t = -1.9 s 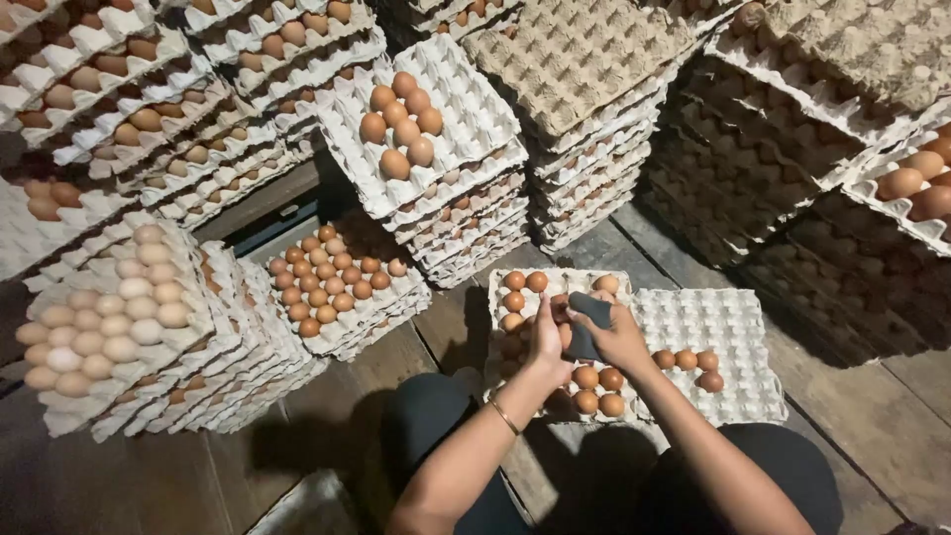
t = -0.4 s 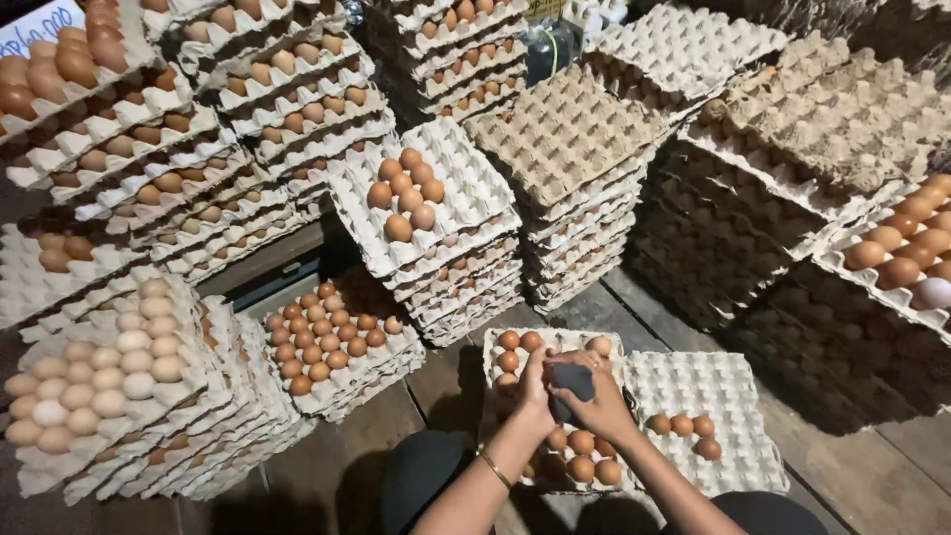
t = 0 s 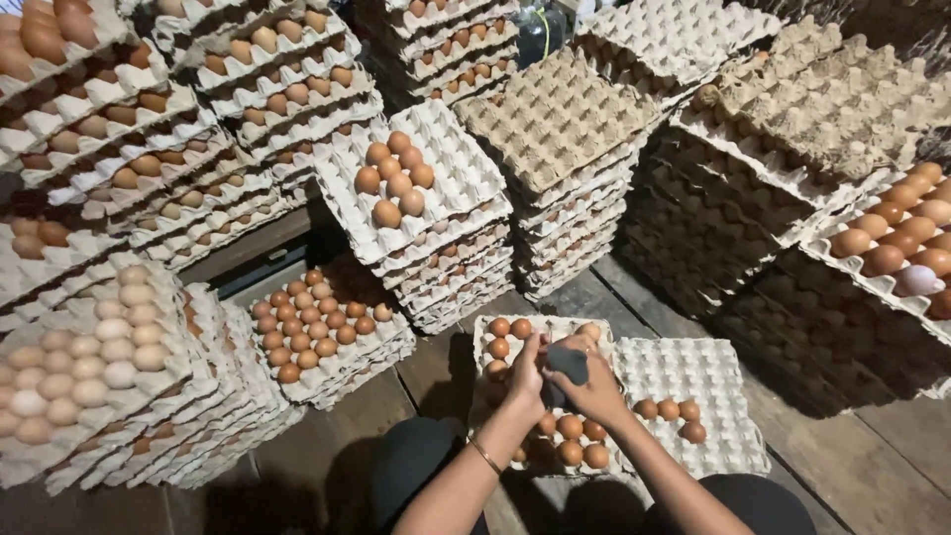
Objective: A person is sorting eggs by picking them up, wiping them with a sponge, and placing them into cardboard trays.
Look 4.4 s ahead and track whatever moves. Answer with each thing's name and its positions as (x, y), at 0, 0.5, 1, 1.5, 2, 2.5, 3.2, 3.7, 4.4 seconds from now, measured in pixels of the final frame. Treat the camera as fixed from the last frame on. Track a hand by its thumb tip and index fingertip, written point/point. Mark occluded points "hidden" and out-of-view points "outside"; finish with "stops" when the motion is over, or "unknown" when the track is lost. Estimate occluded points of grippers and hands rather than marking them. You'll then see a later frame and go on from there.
dark grey sponge: (565, 367) (567, 366) (645, 322) (592, 336) (579, 345) (573, 346) (578, 344) (595, 351) (588, 361)
light brown egg: hidden hidden (527, 323) (521, 324) (527, 324) (527, 327) (535, 333) (550, 331) (557, 356)
left hand: (537, 329)/(549, 343) (541, 323)/(557, 338) (514, 312)/(529, 301) (501, 305)/(530, 301) (517, 326)/(524, 303) (519, 329)/(526, 307) (525, 329)/(536, 316) (545, 325)/(554, 305) (552, 338)/(567, 337)
right hand: (548, 374)/(549, 359) (556, 361)/(551, 352) (629, 310)/(639, 296) (585, 350)/(594, 318) (580, 350)/(577, 327) (570, 353)/(568, 329) (578, 348)/(572, 324) (579, 356)/(584, 327) (574, 354)/(572, 352)

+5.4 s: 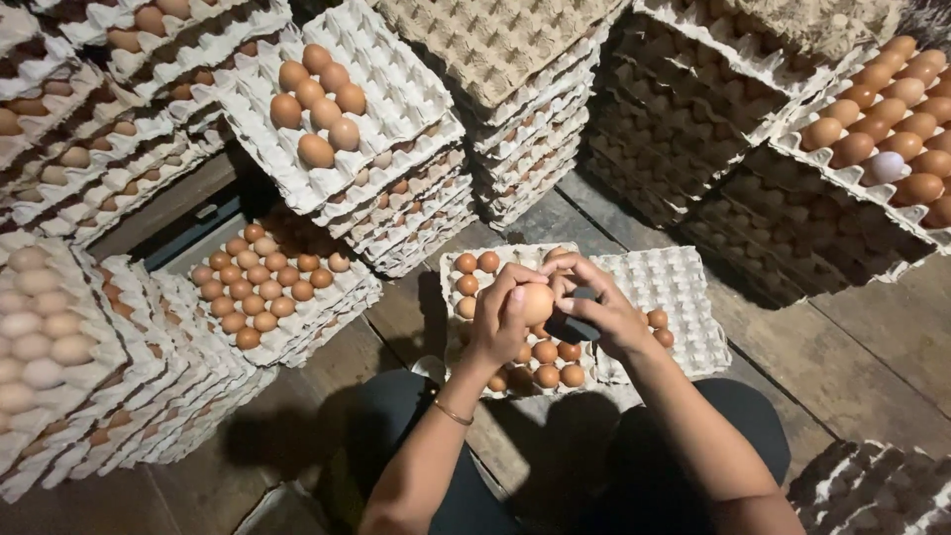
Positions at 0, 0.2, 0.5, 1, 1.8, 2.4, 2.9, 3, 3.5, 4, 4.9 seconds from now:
dark grey sponge: (574, 315) (573, 319) (572, 322) (571, 322) (566, 321) (612, 250) (591, 282) (600, 269) (614, 282) (683, 292) (610, 244)
light brown egg: (533, 303) (538, 306) (538, 311) (537, 311) (535, 307) (520, 270) (546, 285) (549, 281) (591, 277) (661, 289) (607, 256)
left hand: (514, 288)/(542, 283) (518, 295)/(542, 287) (522, 307)/(543, 291) (519, 313)/(541, 293) (526, 316)/(542, 290) (499, 267)/(512, 251) (539, 285)/(545, 260) (537, 283)/(540, 257) (586, 289)/(592, 260) (613, 267)/(604, 214) (486, 246)/(459, 211)
right hand: (564, 302)/(545, 266) (554, 310)/(543, 267) (551, 314)/(542, 275) (552, 317)/(540, 278) (545, 316)/(538, 277) (613, 257)/(610, 240) (580, 274)/(572, 275) (586, 258)/(578, 259) (584, 291)/(589, 259) (660, 287)/(664, 290) (601, 244)/(610, 235)

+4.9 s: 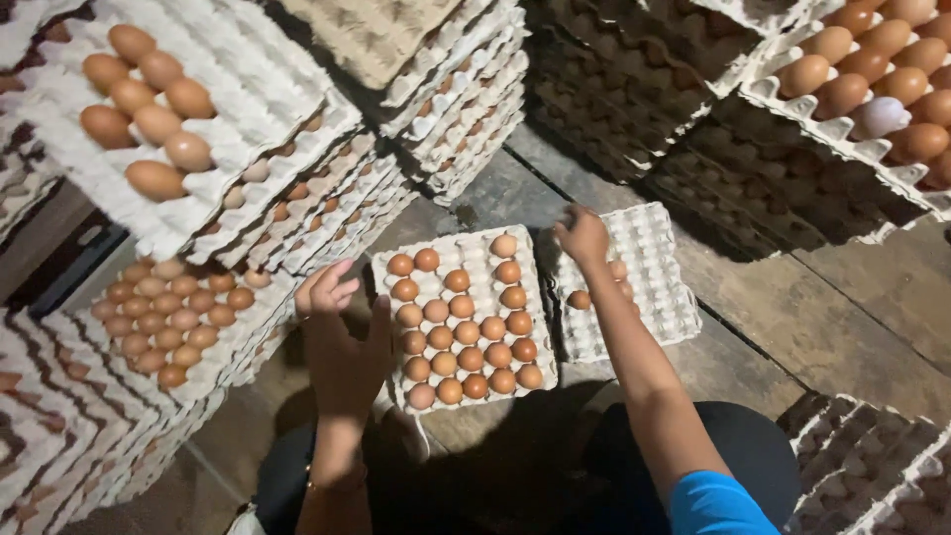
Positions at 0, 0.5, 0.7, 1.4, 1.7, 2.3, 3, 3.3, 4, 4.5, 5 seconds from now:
dark grey sponge: (566, 221) (554, 241) (547, 251) (512, 307) (448, 368) (451, 365) (457, 348) (465, 332) (455, 364) (459, 357) (457, 346)
light brown egg: (563, 236) (616, 278) stops
brown egg: (462, 306) (443, 328) (439, 335) (347, 506) (388, 452) (359, 514) (360, 502) (360, 500) outside (377, 475) outside
left hand: (385, 300)/(343, 262) (348, 338)/(315, 309) (350, 348)/(325, 318) (407, 331)/(405, 316) (417, 294)/(458, 291) (417, 306)/(461, 318) (431, 312)/(455, 314) (421, 314)/(457, 316) (431, 320)/(464, 328) (427, 308)/(456, 306) (415, 312)/(443, 309)
right hand: (556, 223)/(565, 210) (456, 314)/(460, 309) (458, 317)/(460, 310) (498, 316)/(493, 259) (440, 440)/(424, 421) (464, 460)/(426, 408) (455, 416)/(433, 388) (469, 403)/(447, 364) (458, 431)/(434, 400) (451, 402)/(437, 384) (464, 400)/(441, 366)

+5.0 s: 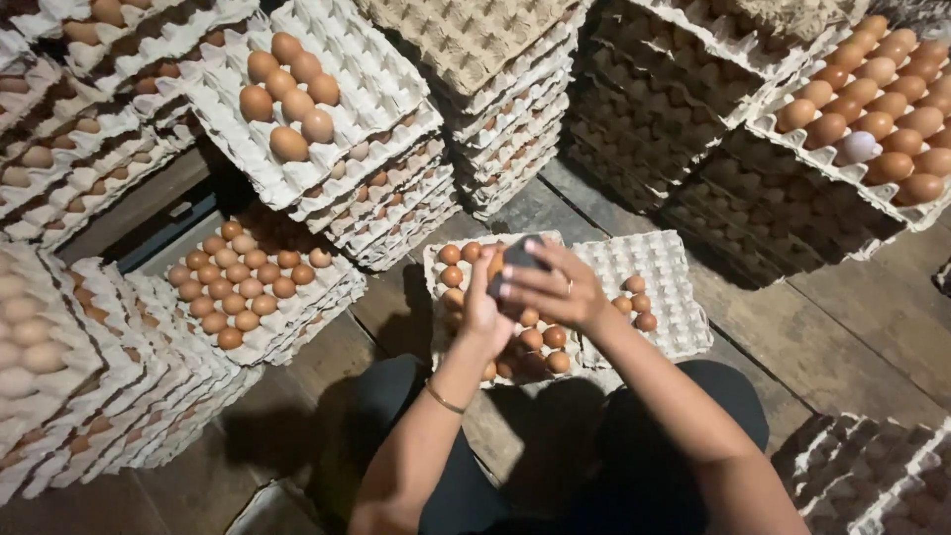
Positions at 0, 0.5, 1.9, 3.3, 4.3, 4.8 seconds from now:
dark grey sponge: (520, 269) (527, 245) (507, 281) (504, 279) (511, 263) (508, 268)
left hand: (489, 242)/(509, 244) (481, 251)/(499, 258) (484, 262)/(498, 256) (485, 243)/(505, 249) stops
right hand: (524, 311)/(504, 288) (539, 286)/(519, 261) (502, 323)/(484, 311) (509, 329)/(488, 309) (524, 289)/(499, 281) (507, 309)/(491, 296)

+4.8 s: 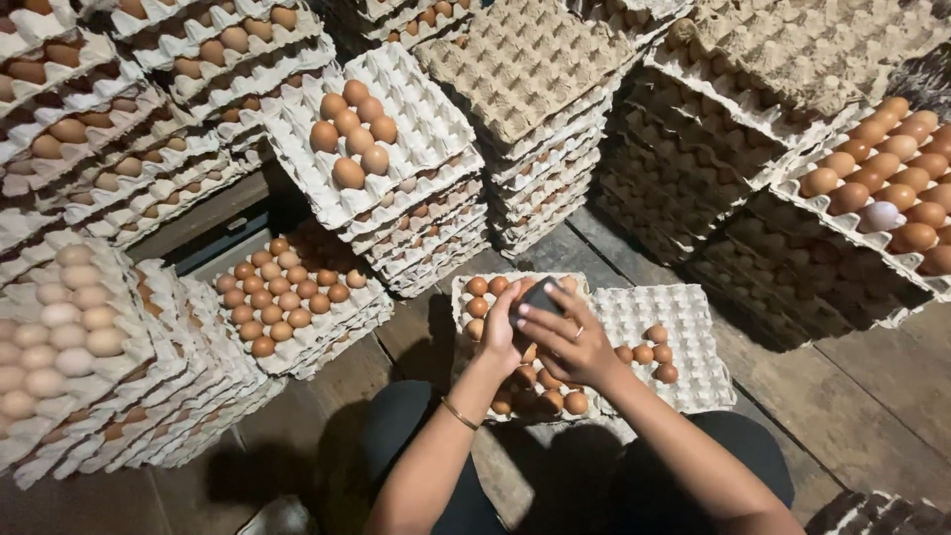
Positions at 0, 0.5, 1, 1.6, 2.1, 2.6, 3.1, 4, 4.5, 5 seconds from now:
right hand: (534, 340)/(520, 326) (534, 338)/(522, 330) (542, 320)/(535, 313) (537, 336)/(529, 326) (530, 349)/(520, 346) (551, 319)/(542, 310) (542, 335)/(532, 325) (553, 311)/(541, 302) (546, 325)/(534, 315) (535, 338)/(524, 334)

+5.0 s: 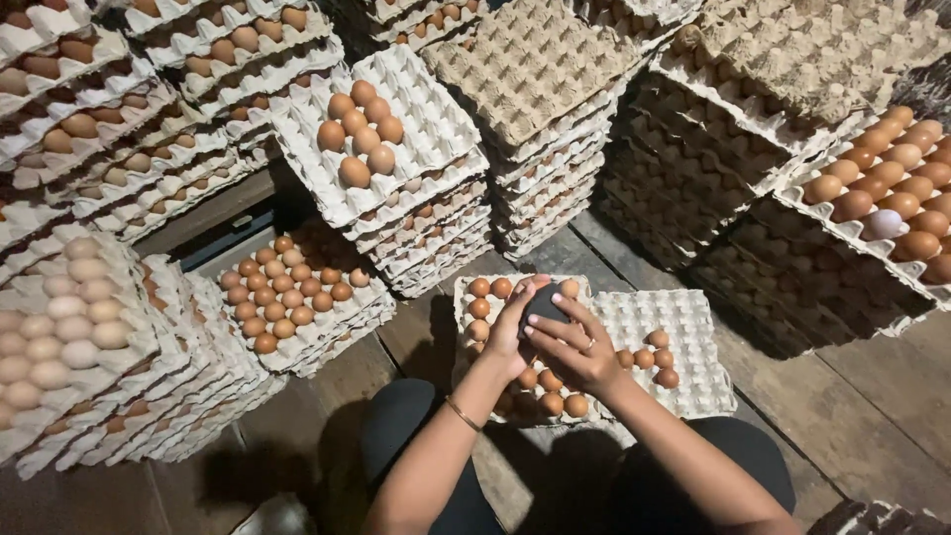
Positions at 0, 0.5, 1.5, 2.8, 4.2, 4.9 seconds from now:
right hand: (540, 339)/(529, 335) (558, 317)/(549, 310) (557, 322)/(546, 312) (535, 344)/(527, 342) (538, 348)/(532, 342) (542, 341)/(536, 338)

